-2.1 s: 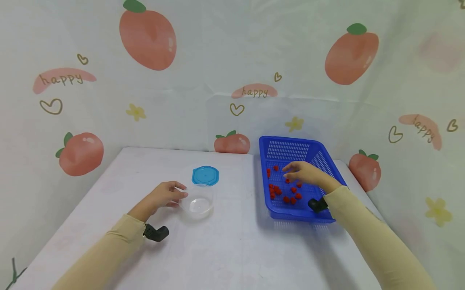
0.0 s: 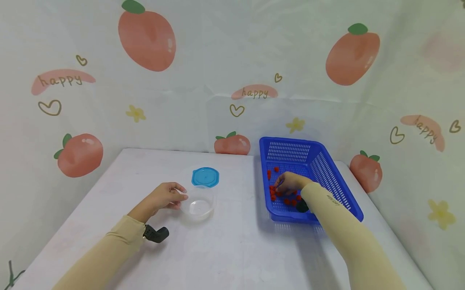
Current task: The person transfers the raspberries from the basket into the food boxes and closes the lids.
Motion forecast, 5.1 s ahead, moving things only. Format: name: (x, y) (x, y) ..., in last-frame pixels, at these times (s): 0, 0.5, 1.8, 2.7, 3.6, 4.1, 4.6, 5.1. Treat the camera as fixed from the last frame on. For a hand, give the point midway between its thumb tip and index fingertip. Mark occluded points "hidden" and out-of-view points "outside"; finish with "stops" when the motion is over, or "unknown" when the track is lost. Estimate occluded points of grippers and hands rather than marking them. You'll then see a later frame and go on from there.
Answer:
red raspberry: (276, 189) (276, 188) (277, 154) (233, 170) (209, 193) stops
right hand: (275, 191) (276, 191) (277, 156) (233, 171) (206, 195) stops

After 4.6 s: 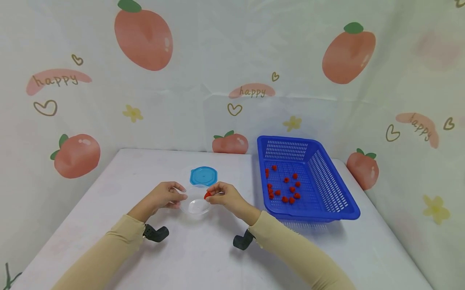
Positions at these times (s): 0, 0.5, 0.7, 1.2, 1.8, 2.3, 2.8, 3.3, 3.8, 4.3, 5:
red raspberry: (207, 195) (207, 195) (198, 213) stops
right hand: (204, 197) (204, 197) (204, 197) (204, 197) (207, 192) (233, 172) (271, 152) (281, 158) (276, 171) (275, 187) (277, 195)

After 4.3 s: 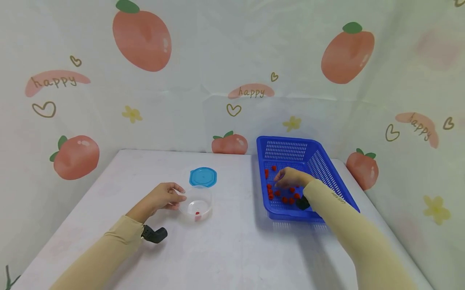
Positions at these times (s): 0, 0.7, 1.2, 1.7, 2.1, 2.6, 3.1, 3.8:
red raspberry: (278, 193) (277, 194) (276, 191) (277, 170) (279, 155) (264, 157) (243, 164) (219, 187)
right hand: (274, 187) (276, 195) (277, 194) (277, 174) (278, 157) (263, 158) (241, 167) (216, 190)

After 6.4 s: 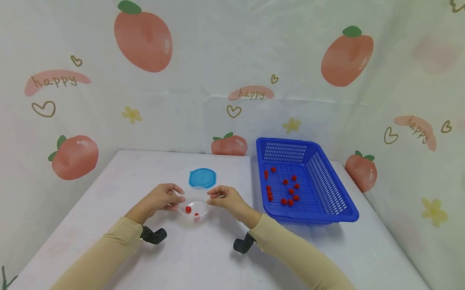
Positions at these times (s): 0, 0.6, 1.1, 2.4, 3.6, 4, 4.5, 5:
red raspberry: (284, 201) (284, 201) (284, 201) (284, 201) (284, 201) (283, 200) (282, 198) (280, 187)
right hand: (205, 198) (206, 199) (217, 197) (276, 166) (281, 200) (282, 203) (281, 200) (279, 190)

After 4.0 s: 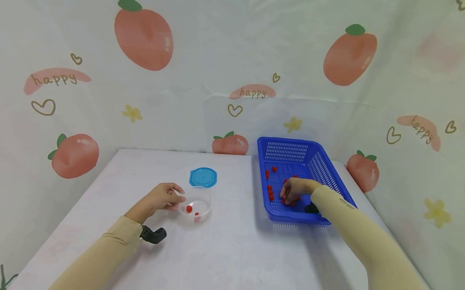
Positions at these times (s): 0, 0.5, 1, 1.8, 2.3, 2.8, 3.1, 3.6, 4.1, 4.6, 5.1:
red raspberry: (284, 200) (283, 198) (281, 187) (282, 168) (274, 165) (260, 164) (249, 167) (225, 177) (209, 199) stops
right hand: (283, 203) (282, 200) (280, 190) (279, 170) (272, 166) (259, 166) (247, 168) (222, 179) (206, 199) stops

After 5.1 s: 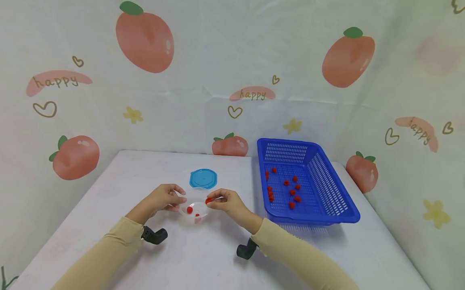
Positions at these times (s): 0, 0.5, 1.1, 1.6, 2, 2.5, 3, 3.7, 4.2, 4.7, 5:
red raspberry: (209, 201) (208, 202) (204, 212) stops
right hand: (204, 203) (204, 202) (204, 203) (204, 203) (205, 202) (208, 200) (221, 197) (271, 152) (274, 152) (270, 167) (268, 173)

